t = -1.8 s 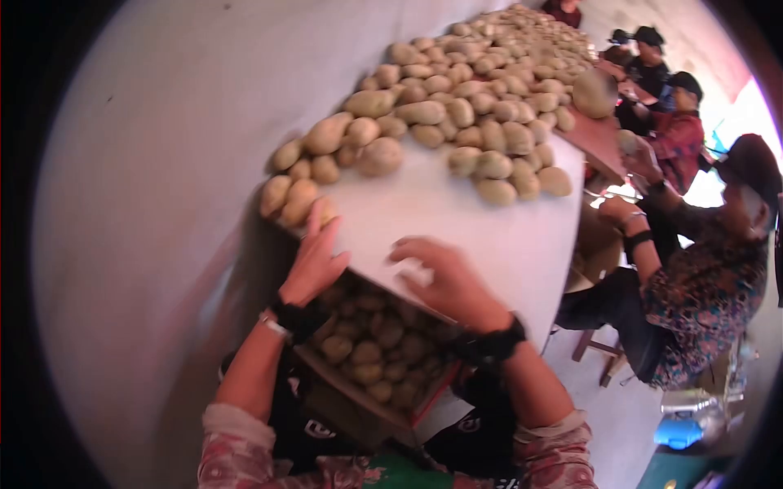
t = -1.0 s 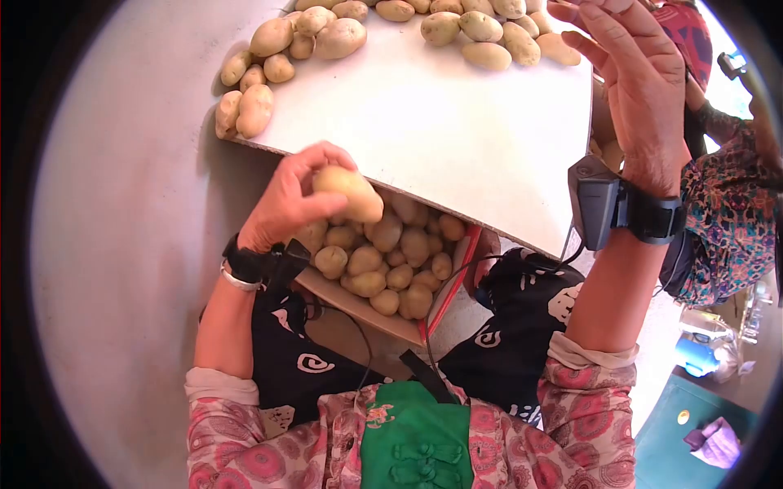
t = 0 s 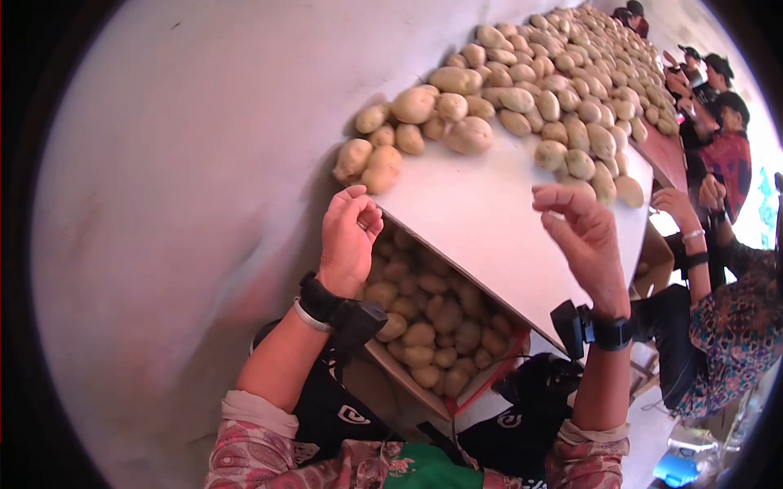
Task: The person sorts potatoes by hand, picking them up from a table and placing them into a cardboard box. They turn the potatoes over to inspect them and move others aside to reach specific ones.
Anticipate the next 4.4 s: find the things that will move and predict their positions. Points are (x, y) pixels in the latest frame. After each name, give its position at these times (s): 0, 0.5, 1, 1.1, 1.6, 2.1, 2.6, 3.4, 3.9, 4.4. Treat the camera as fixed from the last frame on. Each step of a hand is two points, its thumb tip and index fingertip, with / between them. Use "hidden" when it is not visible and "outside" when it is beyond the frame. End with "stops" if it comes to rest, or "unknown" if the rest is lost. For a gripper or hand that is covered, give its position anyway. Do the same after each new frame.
tan oval potato: (354, 159) (354, 159) (351, 166) (362, 175) (505, 247) (520, 245) (512, 266) (512, 266) (504, 276) (456, 348)
tan oblong potato: (382, 169) hidden hidden hidden hidden (538, 301) (553, 293) hidden hidden hidden
left hand: (360, 198)/(362, 187) (294, 200)/(293, 187) (299, 197)/(300, 185) (299, 198)/(301, 187) (322, 206)/(326, 194) (424, 236)/(431, 228) (427, 249)/(432, 235) (378, 227)/(386, 213) (374, 228)/(382, 212) (377, 240)/(385, 225)
right hand: (545, 218)/(538, 202) (338, 196)/(338, 158) (354, 180)/(349, 159) (368, 186)/(360, 163) (499, 271)/(500, 229) (523, 269)/(535, 221) (537, 302)/(555, 267) (534, 273)/(526, 235) (510, 293)/(511, 258) (464, 347)/(453, 324)

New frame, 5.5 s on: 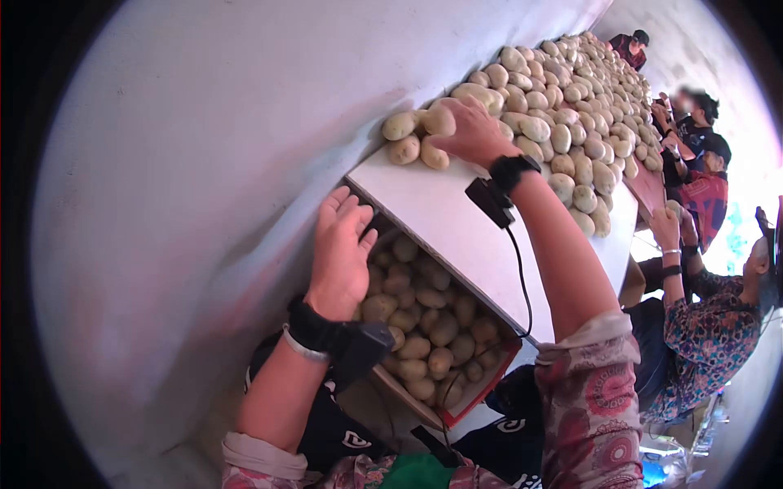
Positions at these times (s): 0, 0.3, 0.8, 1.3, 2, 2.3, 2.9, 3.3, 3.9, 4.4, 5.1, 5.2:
large pale oval potato: (438, 120) (453, 137) (478, 167) (502, 201) (526, 263) (527, 294) (503, 302) hidden hidden hidden hidden hidden
yellowish oblong potato: (434, 154) (439, 160) (447, 172) (462, 195) (462, 195) (462, 195) (462, 195) (462, 195) (452, 173) hidden hidden hidden
left hand: (361, 206)/(346, 189) (377, 212)/(364, 191) (405, 212)/(383, 192) (454, 237)/(430, 214) (425, 207)/(419, 194) (422, 204)/(414, 192) (420, 192)/(414, 180) (396, 187)/(391, 172) (350, 169)/(349, 160) stops
right hand: (430, 141)/(443, 102) (391, 138)/(416, 111) (454, 196)/(458, 164) (517, 240)/(506, 209) (524, 283)/(537, 258) (525, 311)/(533, 282) (517, 307)/(521, 278) (501, 283)/(502, 259) (422, 196)/(433, 172) (422, 242)/(410, 223) (432, 209)/(429, 187) (430, 191)/(429, 165)

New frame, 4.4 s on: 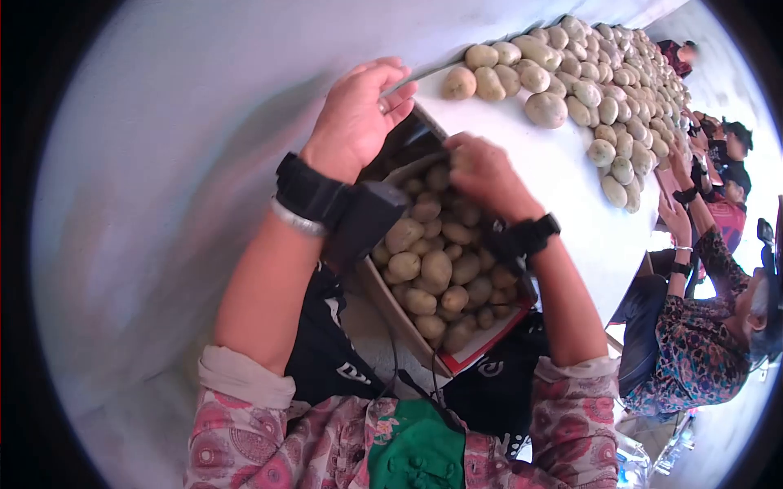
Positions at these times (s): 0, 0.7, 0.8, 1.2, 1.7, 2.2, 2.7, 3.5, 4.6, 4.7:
greenish oval potato: (613, 191) (613, 191) (613, 191) (613, 191) (613, 191) (613, 191) (618, 198) (597, 194) (510, 226) (504, 217)
left hand: (394, 70)/(395, 64) (390, 69)/(392, 61) (394, 69)/(396, 60) (402, 72)/(408, 63) (420, 77)/(422, 66) (482, 111)/(485, 101) (498, 131)/(500, 119) (515, 133)/(519, 122) (484, 116)/(486, 109) (486, 121)/(490, 112)
right hand: (460, 172)/(448, 149) (474, 138)/(474, 114) (472, 120)/(476, 93) (447, 95)/(445, 73) (483, 203)/(476, 196) (552, 214)/(552, 188) (616, 206)/(624, 199) (587, 198)/(603, 176) (527, 217)/(526, 182) (538, 205)/(541, 171)

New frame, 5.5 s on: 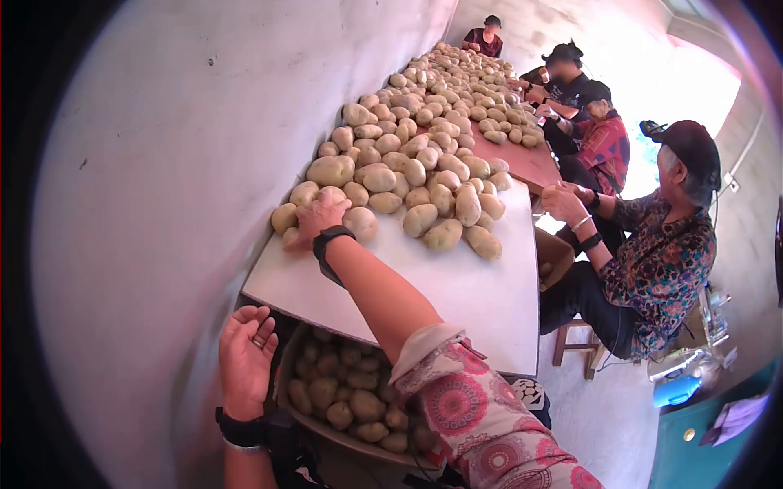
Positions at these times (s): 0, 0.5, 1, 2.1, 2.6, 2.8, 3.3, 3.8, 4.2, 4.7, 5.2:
yellow oval potato: (295, 240) (293, 255) (313, 293) (444, 370) (452, 335) (409, 357) hidden hidden hidden hidden hidden
small tan potato: hidden hidden (328, 267) (411, 261) (411, 261) (411, 261) (411, 261) (410, 250) (425, 266) (421, 298) (422, 355)
pinkish oval potato: (328, 198) (342, 227) (359, 258) (373, 261) stops
left hand: (251, 323)/(250, 311) (268, 305)/(265, 290) (268, 312)/(267, 295) (295, 312)/(295, 297) (288, 293)/(286, 282) (284, 283)/(285, 272) (275, 276)/(276, 266) (286, 278)/(287, 267) (292, 278)/(293, 268) (307, 271)/(308, 262) (312, 273)/(313, 264)
right hand: (291, 251)/(307, 220) (298, 274)/(304, 245) (319, 317)/(322, 281) (439, 361)/(422, 367) (440, 326)/(434, 327) (397, 367)/(395, 356) (444, 246)/(443, 228) (406, 261)/(411, 236) (428, 260)/(439, 261) (428, 308)/(412, 288) (432, 363)/(412, 352)

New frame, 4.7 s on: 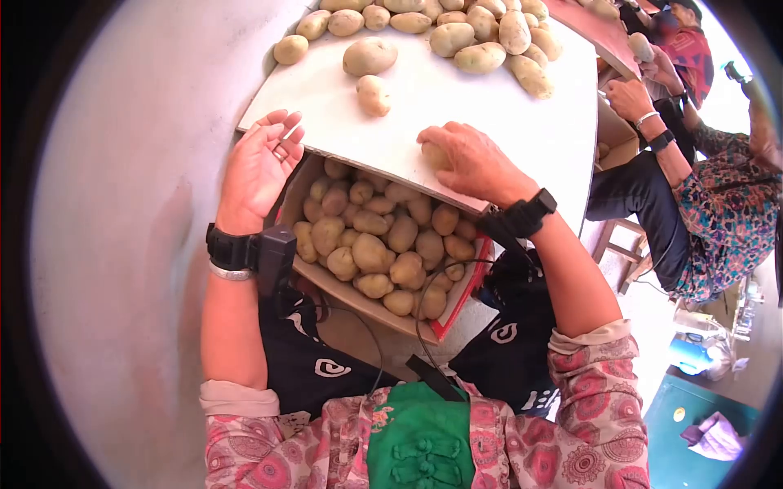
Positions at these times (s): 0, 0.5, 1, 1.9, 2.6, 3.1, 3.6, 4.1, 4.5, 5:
small tan potato: (438, 154) (427, 233) hidden hidden hidden hidden hidden hidden hidden hidden
pinkish oval potato: (373, 95) (373, 95) (373, 95) (374, 135) (447, 257) hidden hidden hidden hidden hidden
large round potato: (369, 57) (369, 57) (369, 57) (369, 57) (369, 57) (369, 57) (369, 57) (364, 45) (237, 94) (243, 96)
left hand: (275, 126)/(282, 115) (281, 127)/(286, 116) (284, 134)/(290, 121) (268, 138)/(279, 125) (285, 126)/(291, 114) (273, 118)/(280, 107) (240, 113)/(239, 103) (183, 140)/(188, 134) (181, 139)/(190, 127) (186, 138)/(195, 126)
right hand: (447, 168)/(427, 139) (437, 247)/(412, 228) (422, 133)/(410, 93) (377, 145)/(357, 127) (467, 270)/(435, 252) (473, 235)/(452, 220) (422, 126)/(415, 98) (344, 65)/(365, 31) (221, 114)/(238, 63) (284, 29)/outside

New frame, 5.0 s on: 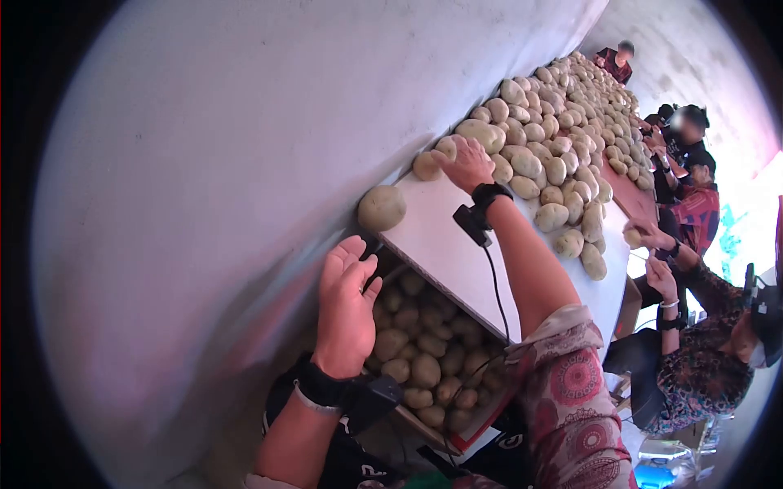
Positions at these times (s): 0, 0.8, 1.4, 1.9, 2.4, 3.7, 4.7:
small yellow potato: (428, 165) (425, 172) (477, 295) (487, 305) (477, 288) hidden hidden
knobbly yellowish potato: (448, 148) (479, 208) (507, 269) (524, 283) (527, 299) (530, 310) (530, 310)
small pinkish potato: hidden hidden (542, 282) (556, 299) (565, 296) (560, 319) hidden
left hand: (366, 260)/(360, 238) (406, 276)/(409, 259) (423, 280)/(425, 264) (501, 322)/(507, 296) (496, 302)/(490, 282) (401, 264)/(405, 251) (429, 263)/(432, 253)
right hand: (433, 155)/(458, 133) (423, 188)/(434, 157) (476, 319)/(490, 286) (488, 321)/(506, 293) (535, 318)/(534, 294) (553, 325)/(555, 302) (538, 345)/(544, 323)

